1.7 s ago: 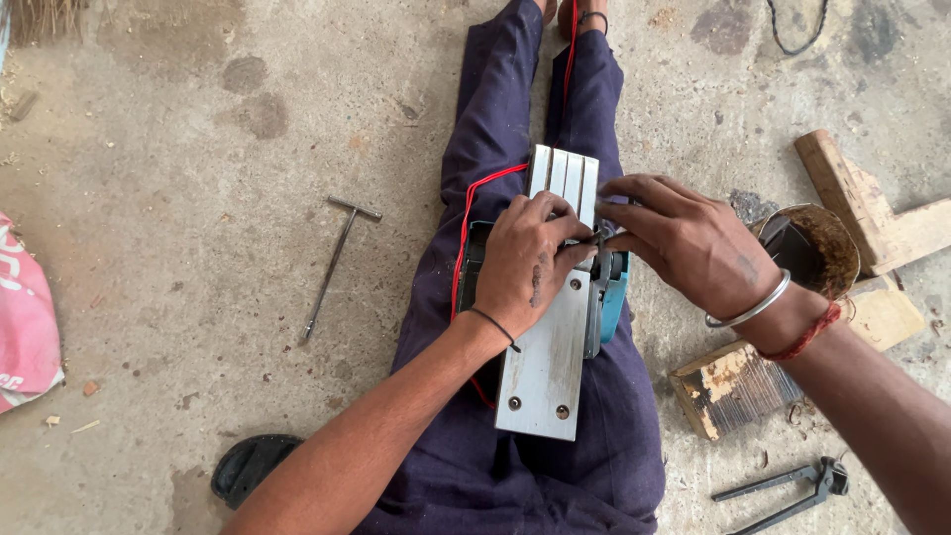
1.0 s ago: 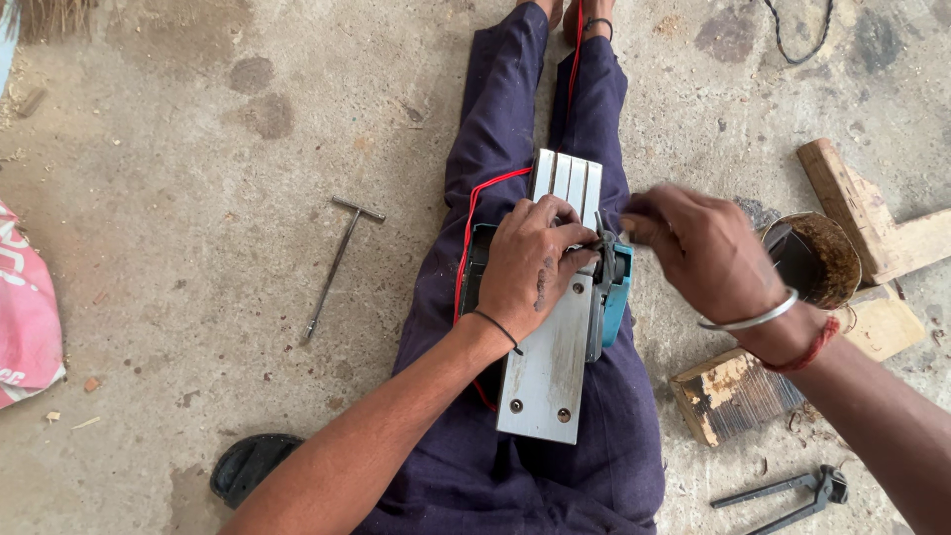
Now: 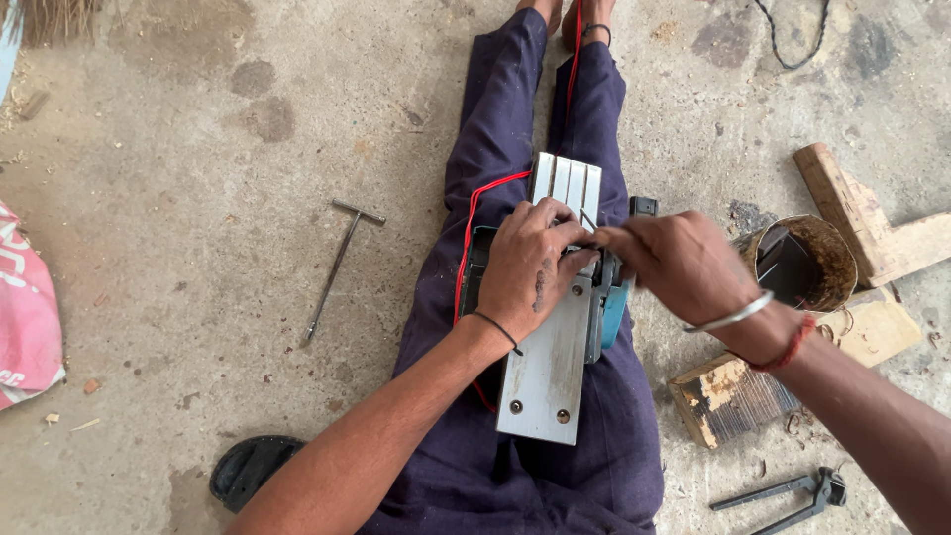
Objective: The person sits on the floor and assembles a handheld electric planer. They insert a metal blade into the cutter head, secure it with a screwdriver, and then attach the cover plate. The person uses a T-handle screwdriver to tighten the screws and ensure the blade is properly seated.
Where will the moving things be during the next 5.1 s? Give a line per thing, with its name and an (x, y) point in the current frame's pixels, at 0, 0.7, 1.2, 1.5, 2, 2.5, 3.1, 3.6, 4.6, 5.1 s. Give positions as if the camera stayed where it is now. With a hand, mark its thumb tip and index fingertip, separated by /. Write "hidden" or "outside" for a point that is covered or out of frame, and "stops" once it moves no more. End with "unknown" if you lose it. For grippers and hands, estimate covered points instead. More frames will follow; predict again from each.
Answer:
small L-shaped metal wrench: (590, 224) (583, 248) (578, 245) (590, 250) (578, 250) (573, 252) (573, 246) (570, 236) (599, 225) (574, 239)
left hand: (594, 253)/(588, 233) (583, 261)/(583, 241) (574, 252)/(576, 224) (578, 254)/(584, 232) (568, 253)/(579, 237) (569, 253)/(576, 236) (563, 238)/(569, 229) (561, 230)/(557, 200) (543, 228)/(551, 217) (561, 231)/(557, 222)
right hand: (608, 234)/(617, 250) (629, 248)/(583, 233) (618, 258)/(606, 239) (615, 255)/(615, 249) (613, 295)/(591, 255) (593, 282)/(578, 259) (586, 272)/(579, 251) (579, 240)/(587, 234) (608, 233)/(597, 224) (590, 239)/(570, 226)

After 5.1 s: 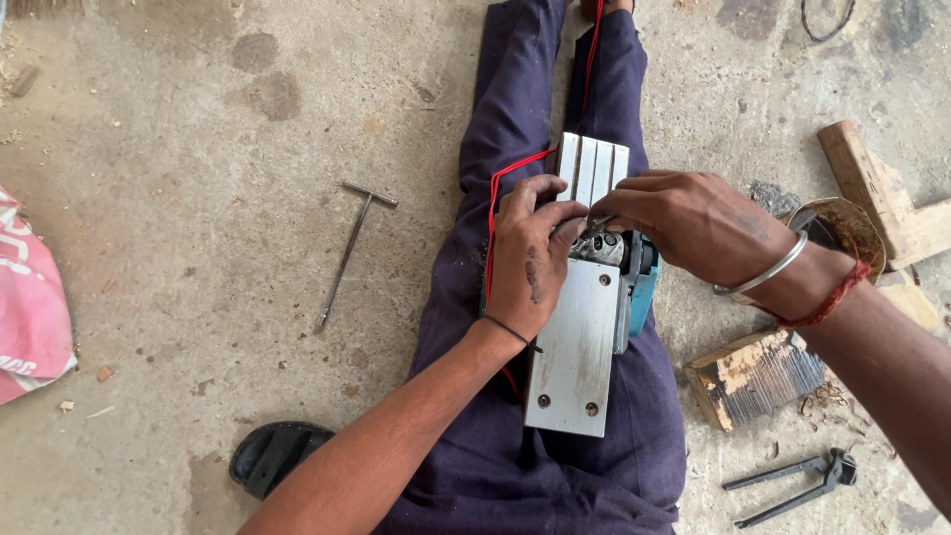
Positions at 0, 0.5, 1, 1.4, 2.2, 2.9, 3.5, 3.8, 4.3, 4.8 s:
small L-shaped metal wrench: (600, 224) (605, 203) (595, 208) (604, 218) (601, 205) (599, 211) (600, 203) (607, 215) (605, 215) (602, 203)
left hand: (588, 217)/(583, 207) (605, 242)/(595, 218) (601, 232)/(599, 211) (602, 230)/(596, 214) (603, 229)/(600, 209) (615, 240)/(589, 209) (611, 239)/(592, 218) (594, 235)/(592, 216) (592, 235)/(592, 218) (603, 235)/(591, 216)
right hand: (617, 225)/(596, 211) (591, 216)/(587, 193) (606, 225)/(628, 223) (630, 200)/(603, 197) (608, 215)/(628, 218) (610, 223)/(603, 195) (613, 222)/(611, 213) (626, 212)/(606, 189) (639, 200)/(608, 174) (624, 212)/(610, 185)

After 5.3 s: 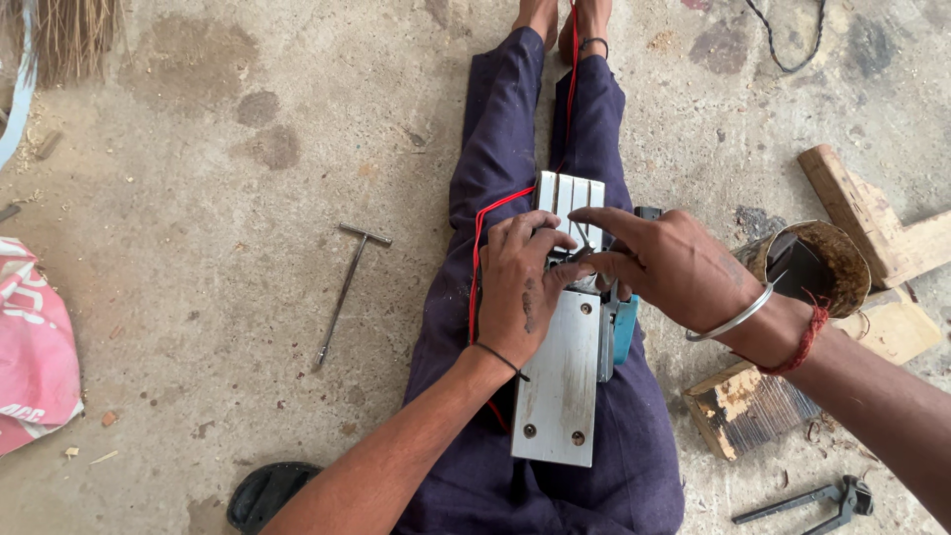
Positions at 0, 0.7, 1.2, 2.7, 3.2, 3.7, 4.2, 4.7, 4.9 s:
small L-shaped metal wrench: (584, 239) (580, 237) (579, 240) (579, 254) (580, 246) (575, 245) (574, 262) stops
left hand: (588, 264)/(569, 246) (586, 265)/(573, 250) (586, 268)/(571, 249) (577, 265)/(571, 248) (580, 266)/(570, 253) (576, 270)/(570, 254) (569, 265)/(571, 251) stops
right hand: (591, 257)/(577, 218) (594, 247)/(585, 224) (588, 252)/(617, 275) (607, 246)/(569, 221) (590, 247)/(583, 224) (584, 264)/(575, 234) (598, 268)/(575, 244) (601, 249)/(568, 222) (602, 262)/(588, 241)

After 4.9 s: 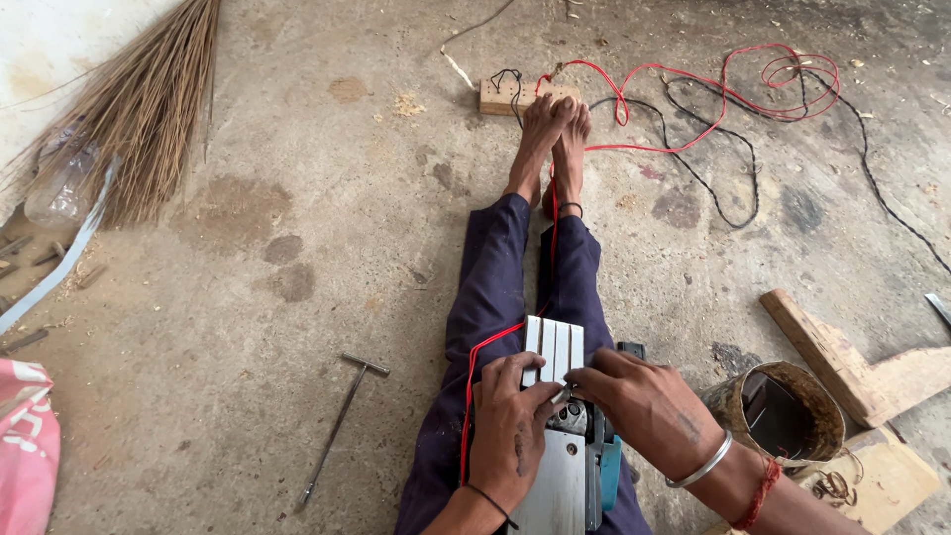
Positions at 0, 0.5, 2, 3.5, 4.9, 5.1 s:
left hand: (556, 401)/(559, 389) (562, 399)/(559, 390) (558, 400)/(561, 390) (543, 434)/(544, 373) (542, 427)/(543, 378) (546, 434)/(545, 380)
right hand: (585, 400)/(572, 378) (591, 383)/(567, 362) (568, 404)/(574, 377) (559, 414)/(571, 416) (558, 412)/(565, 398) (559, 413)/(563, 401)

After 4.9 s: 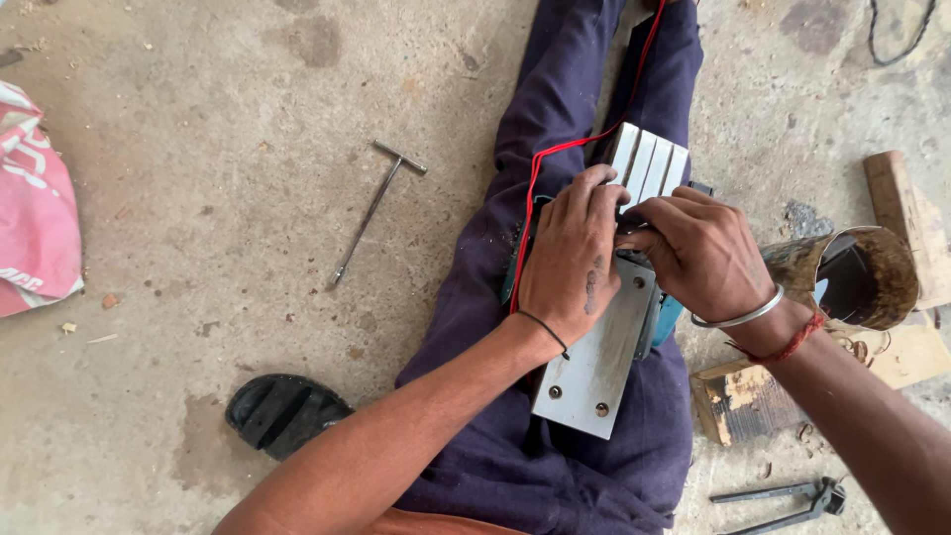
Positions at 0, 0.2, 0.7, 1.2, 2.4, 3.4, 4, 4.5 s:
small L-shaped metal wrench: (627, 224) (628, 221) (632, 212) (635, 203) (623, 197) (610, 204) (618, 192) (609, 195)
left hand: (603, 250)/(624, 196) (606, 258)/(626, 199) (606, 252)/(625, 196) (590, 209)/(610, 190) (615, 215)/(614, 193) (626, 218)/(608, 212) (627, 221)/(610, 209) (626, 217)/(611, 195)
right hand: (627, 237)/(639, 224) (628, 238)/(637, 226) (630, 240)/(633, 221) (645, 210)/(638, 196) (645, 196)/(622, 175) (632, 212)/(636, 225) (629, 211)/(619, 174) (628, 218)/(626, 215)

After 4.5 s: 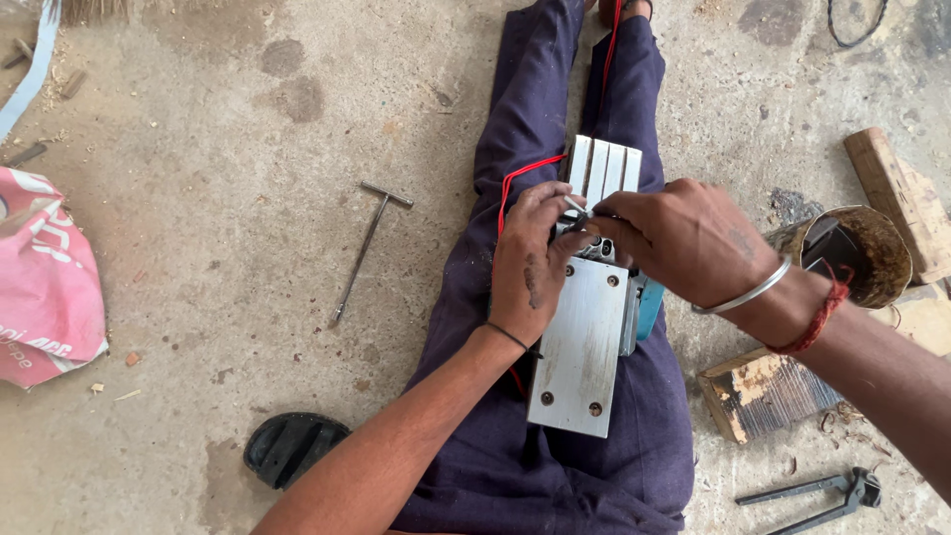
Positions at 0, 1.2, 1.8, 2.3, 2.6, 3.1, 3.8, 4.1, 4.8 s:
right hand: (597, 227)/(597, 224) (593, 225)/(580, 197) (594, 228)/(618, 240) (595, 232)/(606, 219) (592, 231)/(615, 260) (588, 220)/(613, 231) (595, 220)/(588, 198) (601, 208)/(580, 181) (593, 218)/(593, 200)

